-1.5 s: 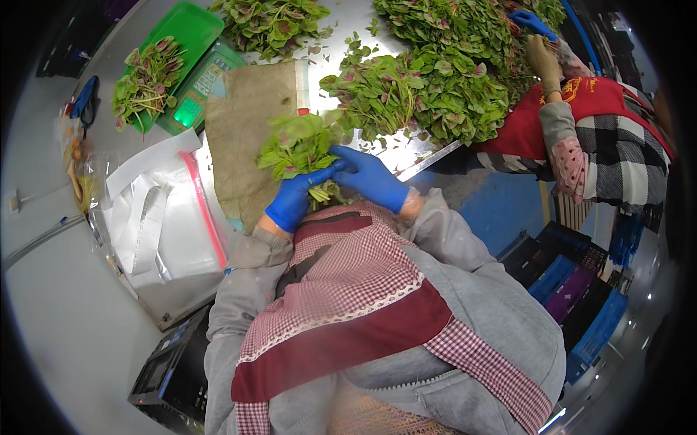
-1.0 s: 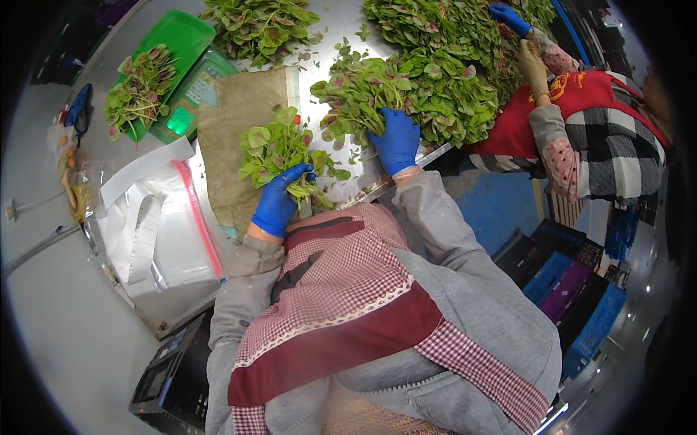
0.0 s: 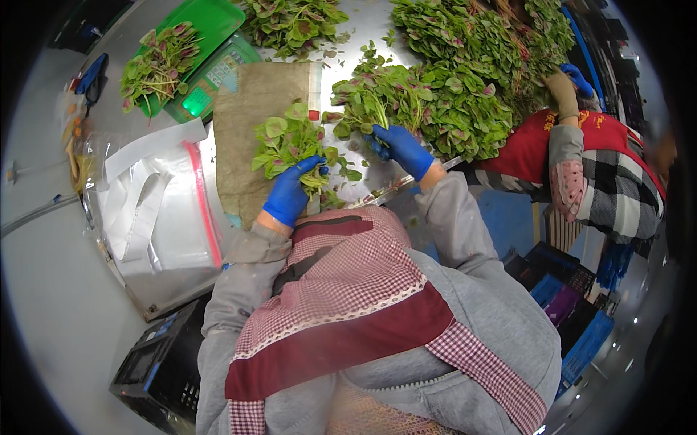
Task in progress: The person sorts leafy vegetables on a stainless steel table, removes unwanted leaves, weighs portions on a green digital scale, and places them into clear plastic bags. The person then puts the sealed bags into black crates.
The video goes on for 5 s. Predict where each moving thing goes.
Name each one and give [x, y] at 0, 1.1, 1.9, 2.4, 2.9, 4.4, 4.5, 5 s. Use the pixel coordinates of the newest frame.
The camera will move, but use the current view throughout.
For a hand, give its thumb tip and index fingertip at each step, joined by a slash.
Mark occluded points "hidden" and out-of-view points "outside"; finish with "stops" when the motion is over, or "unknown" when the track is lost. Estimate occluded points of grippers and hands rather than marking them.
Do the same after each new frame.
bunch of leafy greens: [290, 146] [296, 131] [282, 127] [274, 129] [279, 130] [200, 47] [175, 33] [176, 50]
left hand: [315, 176]/[320, 157] [295, 144]/[294, 129] [279, 134]/[293, 120] [286, 147]/[285, 124] [278, 134]/[285, 119] [229, 73]/[225, 60] [201, 55]/[198, 46] [141, 87]/[139, 81]
right hand: [372, 125]/[364, 136] [378, 145]/[373, 141] [334, 147]/[329, 137] [384, 123]/[373, 118] [344, 132]/[339, 124] [204, 89]/[214, 62] [175, 64]/[185, 41] [174, 43]/[191, 41]

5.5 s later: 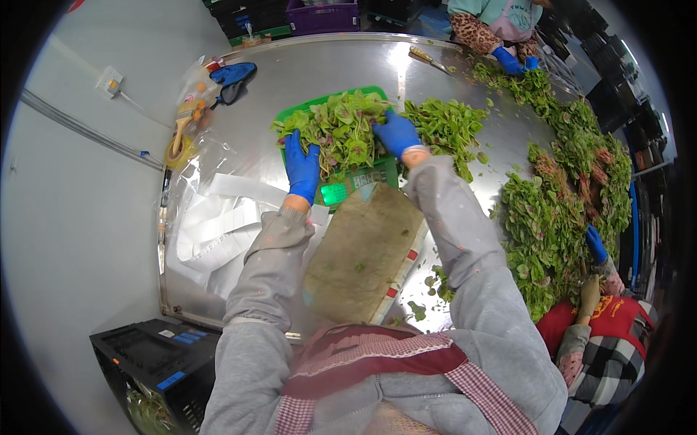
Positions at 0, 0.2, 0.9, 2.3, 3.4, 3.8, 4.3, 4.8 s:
bunch of leafy greens: [343, 130] [325, 123] [335, 131] stops
left hand: [316, 144]/[297, 129] [322, 140]/[303, 127] [295, 157]/[286, 140] [414, 263]/[415, 262] [454, 280]/[451, 286] [455, 280]/[450, 286] [432, 284]/[429, 294] [423, 278]/[428, 282]
right hand: [373, 123]/[382, 122] [346, 126]/[348, 122] [392, 143]/[382, 131] [471, 292]/[477, 290] [464, 288]/[476, 284] [474, 285]/[477, 280] [462, 287]/[471, 281] [478, 283]/[473, 282]

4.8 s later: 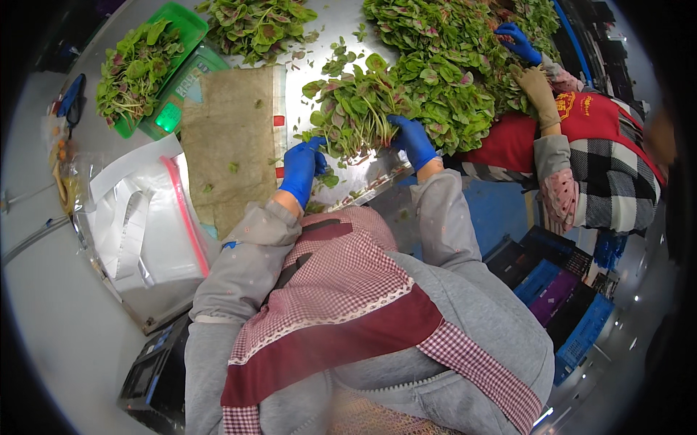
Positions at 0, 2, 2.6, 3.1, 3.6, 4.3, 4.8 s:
bunch of leafy greens: [355, 109] [323, 92] [259, 147] [269, 136] [268, 138] [245, 133] [222, 136]
left hand: [315, 139]/[326, 141] [326, 143]/[340, 145] [261, 148]/[275, 136] [276, 152]/[278, 133] [288, 160]/[280, 140] [246, 135]/[239, 120] [226, 133]/[233, 122]
right hand: [388, 115]/[384, 118] [346, 100]/[338, 99] [283, 159]/[279, 160] [286, 182]/[272, 169] [284, 183]/[273, 177] [306, 137]/[305, 129] [275, 148]/[272, 133]

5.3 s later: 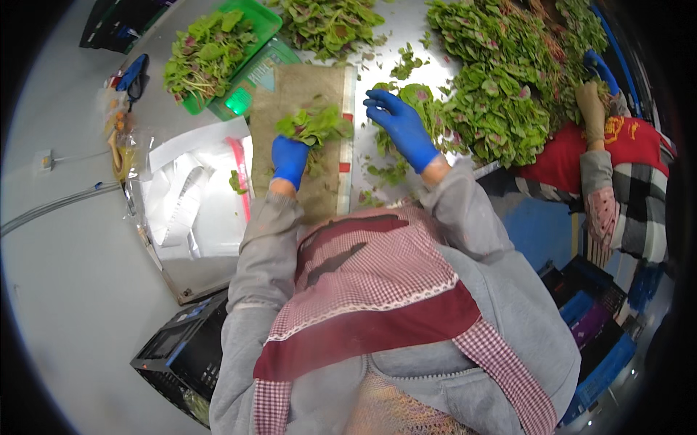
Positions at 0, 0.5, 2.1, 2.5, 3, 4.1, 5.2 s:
bunch of leafy greens: [314, 128] [292, 119] [214, 58] [218, 44] [209, 51] stops
small bunch of leafy greens: hidden hidden hidden hidden [414, 112] [414, 113] [425, 84]
left hand: [309, 136]/[306, 125] [305, 131]/[309, 117] [233, 47]/[225, 35] [202, 29]/[188, 14] [387, 153]/[399, 142] [400, 166]/[412, 152] [411, 170]/[426, 150]
right hand: [369, 115]/[366, 100] [323, 139]/[323, 116] [265, 66]/[271, 38] [466, 121]/[464, 121] [413, 142]/[430, 136] [428, 127]/[423, 135] [449, 109]/[455, 112]

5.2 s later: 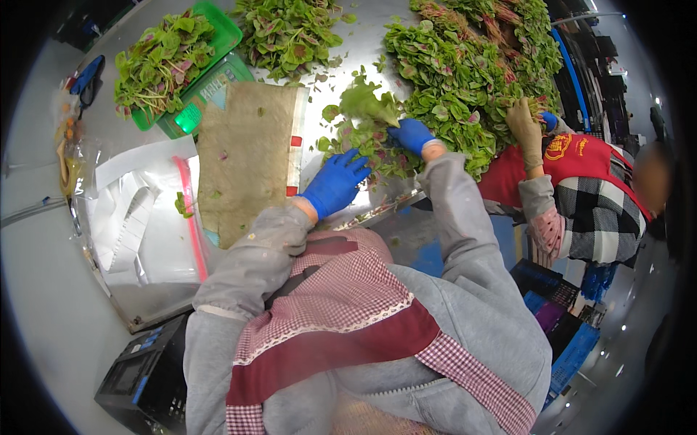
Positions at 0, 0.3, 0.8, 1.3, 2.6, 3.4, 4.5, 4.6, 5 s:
small bunch of leafy greens: [368, 104] [360, 103] [319, 150] [285, 152] [285, 137] [266, 164] [267, 168] [262, 171] [268, 171]
handful of leafy green sprigs: hidden hidden hidden [366, 150] [366, 150] [350, 150] [357, 129] [349, 129] [348, 130]
left hand: [354, 190]/[369, 170] [345, 160]/[350, 114] [316, 165]/[332, 122] [283, 164]/[285, 145] [292, 182]/[280, 158] [280, 176]/[284, 174] [277, 179]/[284, 177] [273, 184]/[279, 182] [284, 181]/[288, 180]
right hand: [391, 128]/[397, 131] [371, 116]/[371, 128] [327, 164]/[338, 175] [374, 112]/[358, 116] [300, 156]/[305, 153] [343, 171]/[363, 166] [375, 138]/[365, 139] [374, 141]/[363, 142] [365, 140]/[356, 145]

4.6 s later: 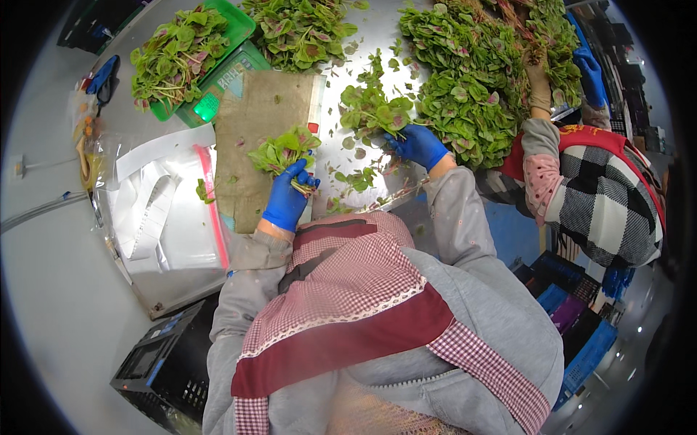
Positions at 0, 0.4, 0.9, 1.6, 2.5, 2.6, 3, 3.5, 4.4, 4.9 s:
small bunch of leafy greens: [285, 153] [292, 153] [313, 147] [291, 150] [150, 47] [152, 28] [181, 40] [180, 26] stops
left hand: [296, 167]/[302, 165] [307, 164]/[312, 163] [330, 164]/[340, 160] [314, 176]/[320, 160] [262, 78]/[251, 60] [243, 82]/[230, 71] [258, 156]/[258, 144] [280, 161]/[279, 150] [256, 124]/[251, 105] [297, 150]/[291, 130]
right hand: [400, 127]/[389, 127] [391, 125]/[382, 130] [333, 187]/[330, 169] [319, 159]/[318, 157] [210, 45]/outside [199, 21]/outside [186, 42]/[200, 21] outside [189, 44]/[211, 15] [193, 29]/outside

